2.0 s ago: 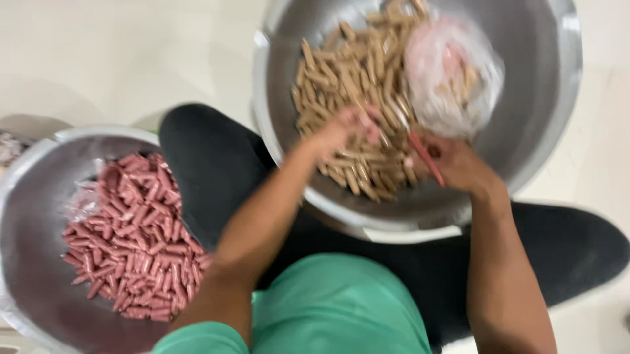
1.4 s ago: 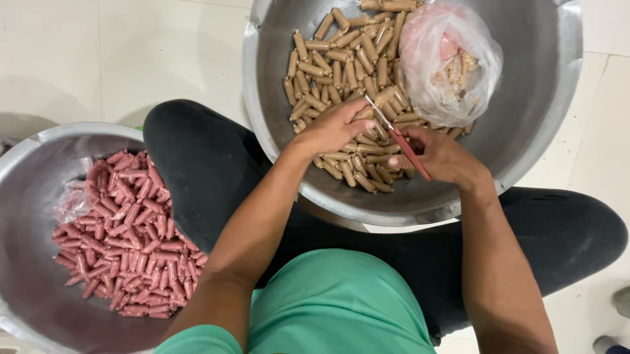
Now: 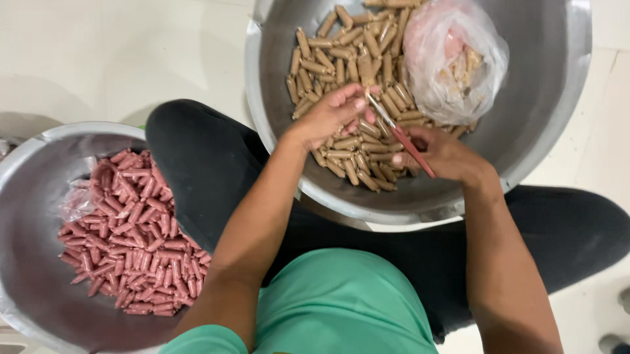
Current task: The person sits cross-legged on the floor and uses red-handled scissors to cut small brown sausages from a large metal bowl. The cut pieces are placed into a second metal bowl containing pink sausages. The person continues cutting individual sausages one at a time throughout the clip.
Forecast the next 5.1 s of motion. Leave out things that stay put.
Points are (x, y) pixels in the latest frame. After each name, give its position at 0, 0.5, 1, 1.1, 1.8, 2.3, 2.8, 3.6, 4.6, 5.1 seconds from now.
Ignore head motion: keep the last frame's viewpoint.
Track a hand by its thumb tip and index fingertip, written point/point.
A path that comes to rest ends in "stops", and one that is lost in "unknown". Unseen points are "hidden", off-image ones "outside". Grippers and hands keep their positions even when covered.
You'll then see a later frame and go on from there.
red-handled scissors: (400, 134) (402, 136) (427, 130) (452, 127) (473, 123) (412, 133) (397, 129) (429, 137) (480, 111) (463, 109)
string of brown sausages: (365, 90) (363, 125) (400, 105) (425, 100) (406, 91) (377, 94) (346, 125) (389, 95) (450, 69) (444, 67)
left hand: (365, 101)/(372, 98) (363, 120)/(381, 118) (402, 104)/(399, 117) (434, 99)/(423, 116) (410, 104)/(409, 102) (377, 92)/(389, 82) (356, 106)/(370, 98) (398, 105)/(398, 96) (450, 54)/(447, 54) (442, 54)/(436, 57)
right hand: (389, 157)/(392, 143) (397, 167)/(400, 154) (415, 154)/(419, 134) (434, 151)/(440, 133) (464, 151)/(461, 138) (399, 158)/(400, 145) (386, 157)/(391, 148) (417, 163)/(424, 142) (461, 127)/(461, 125) (441, 129)/(444, 121)

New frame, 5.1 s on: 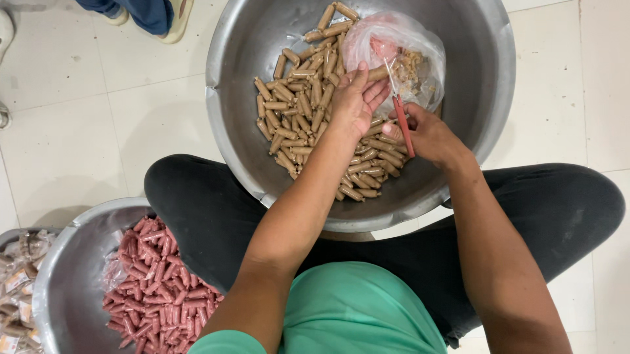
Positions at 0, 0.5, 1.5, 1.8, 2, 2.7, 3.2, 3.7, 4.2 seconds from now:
red-handled scissors: (399, 105) (408, 102) (394, 102) (396, 97) (398, 97) (396, 104) (411, 103) (405, 104) (388, 92)
small brown sausage: hidden hidden hidden hidden hidden (368, 67) (379, 77) hidden hidden
left hand: (365, 64)/(367, 67) (362, 90)/(351, 93) (327, 160)/(333, 163) (312, 63)/(317, 73) (334, 64)/(332, 43) (370, 76)/(374, 65) (382, 85)/(386, 81) (312, 75)/(293, 64) (297, 66)/(303, 79)
right hand: (383, 129)/(389, 120) (389, 122)/(398, 121) (382, 127)/(388, 120) (384, 122)/(388, 116) (386, 123)/(390, 117) (382, 126)/(388, 115) (397, 124)/(404, 128) (391, 124)/(398, 121) (375, 118)/(385, 114)

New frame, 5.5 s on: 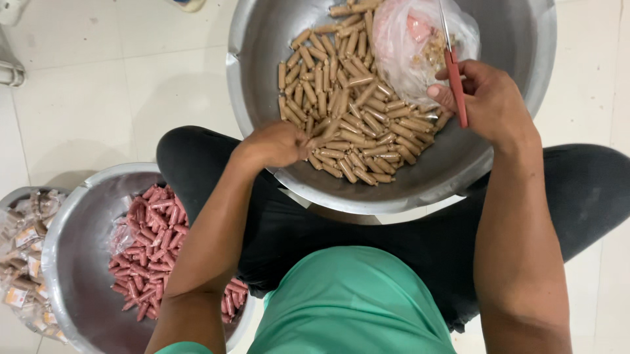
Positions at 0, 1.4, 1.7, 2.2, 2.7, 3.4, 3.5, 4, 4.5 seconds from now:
red-handled scissors: (451, 61) (382, 115) (372, 105) (383, 99) (398, 107) (433, 95) (439, 91) (397, 107) (377, 124)
long string of brown sausages: (321, 138) (330, 84) (334, 81) (333, 84) (365, 73) (404, 72) (405, 74) (349, 92) (334, 108)
left hand: (312, 153)/(296, 161) (326, 80)/(324, 79) (345, 85)/(330, 82) (334, 75)/(339, 82) (375, 76)/(373, 70) (411, 80)/(415, 61) (411, 83)/(417, 66) (351, 91)/(361, 83) (342, 104)/(348, 108)
right hand: (430, 91)/(437, 83) (372, 140)/(386, 111) (364, 134)/(385, 110) (369, 123)/(386, 116) (382, 131)/(387, 118) (416, 111)/(422, 118) (420, 106)/(428, 115) (384, 132)/(389, 124) (367, 147)/(373, 136)

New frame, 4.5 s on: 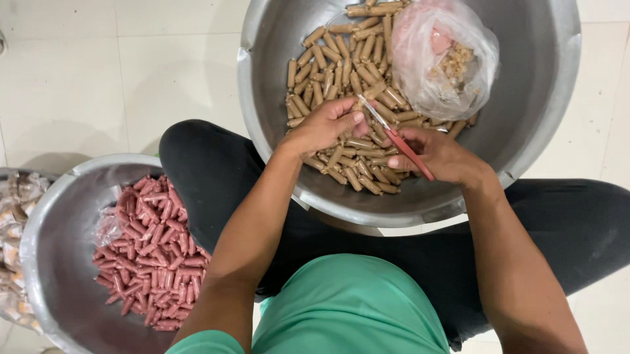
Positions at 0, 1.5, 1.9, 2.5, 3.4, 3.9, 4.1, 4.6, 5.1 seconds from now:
red-handled scissors: (395, 137) (470, 110) (421, 131) (385, 130) (426, 120) (470, 114) (450, 116) (401, 135) (396, 121)
long string of brown sausages: (352, 116) (397, 94) (376, 89) (354, 114) (394, 101) (389, 76) (376, 96) (365, 111) (318, 98)
left hand: (362, 113)/(368, 118) (416, 65)/(429, 51) (374, 95)/(384, 87) (350, 114)/(366, 100) (397, 102)/(405, 108) (406, 45)/(419, 36) (379, 100)/(385, 91) (368, 117)/(381, 113) (311, 76)/(328, 66)
right hand: (383, 159)/(389, 148) (451, 132)/(460, 141) (411, 154)/(412, 137) (376, 159)/(382, 145) (411, 151)/(418, 128) (450, 134)/(464, 143) (441, 146)/(442, 135) (394, 162)/(399, 153) (390, 148)/(390, 144)

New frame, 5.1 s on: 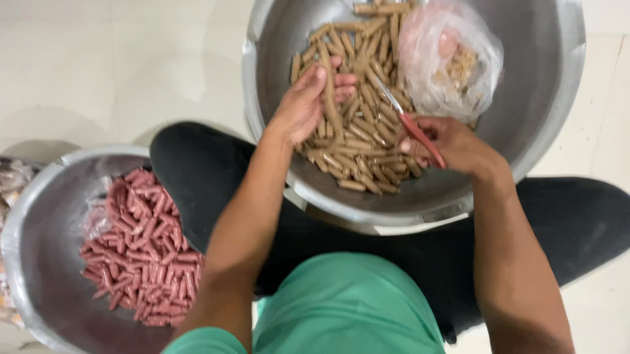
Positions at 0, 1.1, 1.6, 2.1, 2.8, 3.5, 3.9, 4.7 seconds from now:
red-handled scissors: (408, 121) (401, 120) (391, 128) (393, 121) (389, 133) (404, 125) (394, 133) (396, 122)
long string of brown sausages: (330, 93) (333, 98) (350, 91) (352, 106) (351, 112) (337, 102) (352, 94) (302, 74)
left hand: (325, 71)/(341, 62) (335, 58)/(350, 56) (349, 93)/(360, 85) (351, 102)/(368, 93) (358, 113)/(370, 94) (336, 98)/(344, 95) (353, 103)/(362, 95) (302, 56)/(318, 82)
right hand: (400, 148)/(399, 144) (391, 144)/(396, 139) (380, 154)/(385, 145) (383, 149)/(387, 142) (381, 158)/(384, 145) (394, 153)/(406, 148) (390, 159)/(391, 144) (387, 146)/(389, 136)

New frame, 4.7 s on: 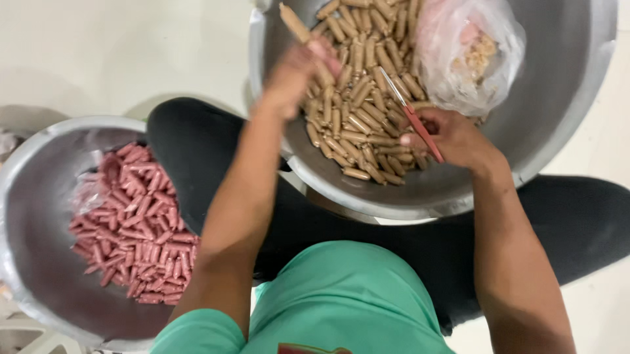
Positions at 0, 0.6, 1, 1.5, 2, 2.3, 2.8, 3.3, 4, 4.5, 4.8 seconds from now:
red-handled scissors: (411, 116) (406, 125) (411, 118) (405, 126) (411, 125) (411, 123) (414, 122) (416, 124) (454, 109) (501, 104) (496, 107)
long string of brown sausages: (317, 59) (371, 99) (344, 76) (374, 103) (367, 87) (368, 81) (367, 102) hidden hidden hidden hidden
string of brown sausages: hidden hidden hidden hidden hidden hidden hidden outside (364, 32) (317, 87) (352, 83)
left hand: (319, 38)/(332, 68) (375, 106)/(385, 101) (358, 80)/(364, 74) (380, 110)/(390, 104) (368, 87)/(369, 80) (369, 89)/(378, 76) (368, 111)/(376, 98) outside (350, 38)/(348, 36) (296, 89)/(302, 97) (351, 90)/(346, 84)
right hand: (401, 140)/(402, 130) (393, 147)/(397, 137) (399, 146)/(408, 142) (394, 150)/(397, 137) (401, 150)/(411, 143) (398, 145)/(404, 135) (401, 150)/(412, 143) (408, 149)/(426, 138) (439, 132)/(465, 128) (474, 125)/(492, 126) (471, 130)/(494, 135)

